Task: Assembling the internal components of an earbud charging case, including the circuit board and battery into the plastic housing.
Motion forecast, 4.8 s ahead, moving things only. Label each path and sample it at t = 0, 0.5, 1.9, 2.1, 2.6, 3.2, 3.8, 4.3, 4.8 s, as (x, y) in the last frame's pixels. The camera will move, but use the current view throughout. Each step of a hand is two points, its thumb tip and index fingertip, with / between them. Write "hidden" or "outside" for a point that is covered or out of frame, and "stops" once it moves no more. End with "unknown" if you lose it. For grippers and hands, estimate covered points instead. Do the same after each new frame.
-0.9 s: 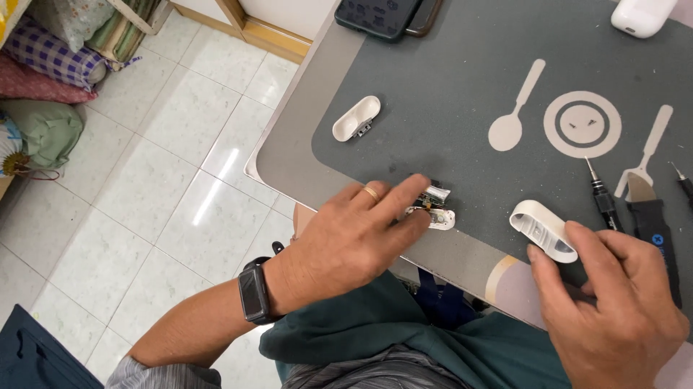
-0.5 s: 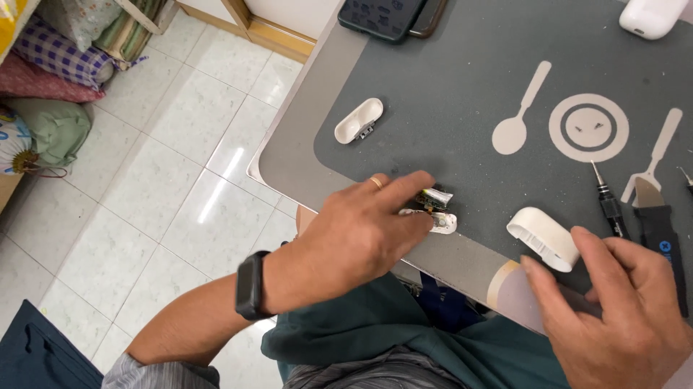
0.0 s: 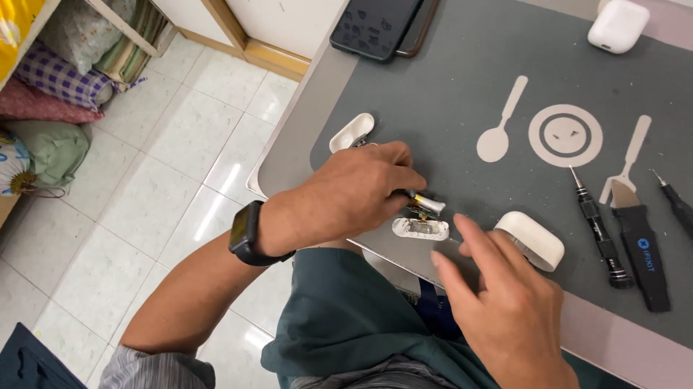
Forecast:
green circuit board with battery: (424, 203) (434, 204) (434, 234) (431, 233) (436, 232) (439, 234) (429, 231) stops
white plastic inner housing: (420, 229) (420, 229) (413, 224) (412, 224) (446, 235) (447, 233) hidden hidden hidden
left hand: (399, 193)/(419, 195) (412, 192)/(413, 203) (414, 242)/(423, 243) (413, 244)/(419, 241) (422, 243)/(432, 228) (418, 243)/(434, 227) (413, 245)/(421, 228) (412, 249)/(421, 232) (424, 247)/(432, 229)
right hand: (446, 247)/(457, 221) (453, 228)/(462, 196) (449, 237)/(448, 231) (447, 236)/(448, 231) (451, 233)/(454, 225) (457, 242)/(452, 226) (445, 242)/(443, 219) (445, 244)/(444, 220) (448, 238)/(446, 223)

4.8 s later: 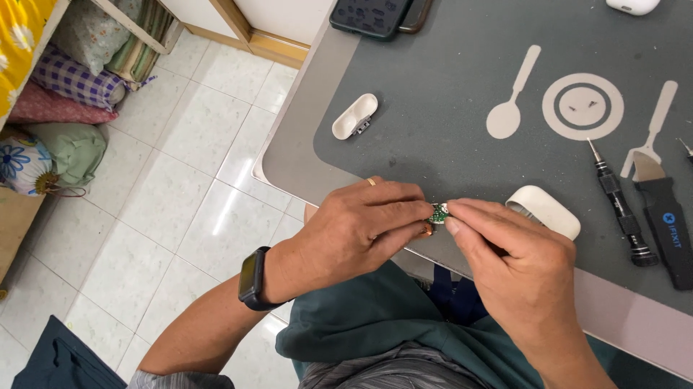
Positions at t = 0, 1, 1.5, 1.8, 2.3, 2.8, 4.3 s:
green circuit board with battery: (436, 213) (453, 198) (453, 197) (449, 206) (452, 204) (453, 206) (426, 209)
white plastic inner housing: hidden (460, 198) (461, 197) (457, 204) (457, 202) (460, 203) (413, 207)
left hand: (426, 230)/(434, 211) (443, 209)/(448, 186) (441, 209)/(451, 189) (437, 216)/(446, 198) (434, 211)/(448, 202) (435, 213)/(443, 208) (413, 210)/(416, 197)
right hand: (453, 220)/(450, 205) (475, 210)/(474, 187) (470, 210)/(475, 187) (470, 217)/(471, 187) (471, 213)/(470, 186) (472, 212)/(471, 183) (444, 210)/(440, 201)

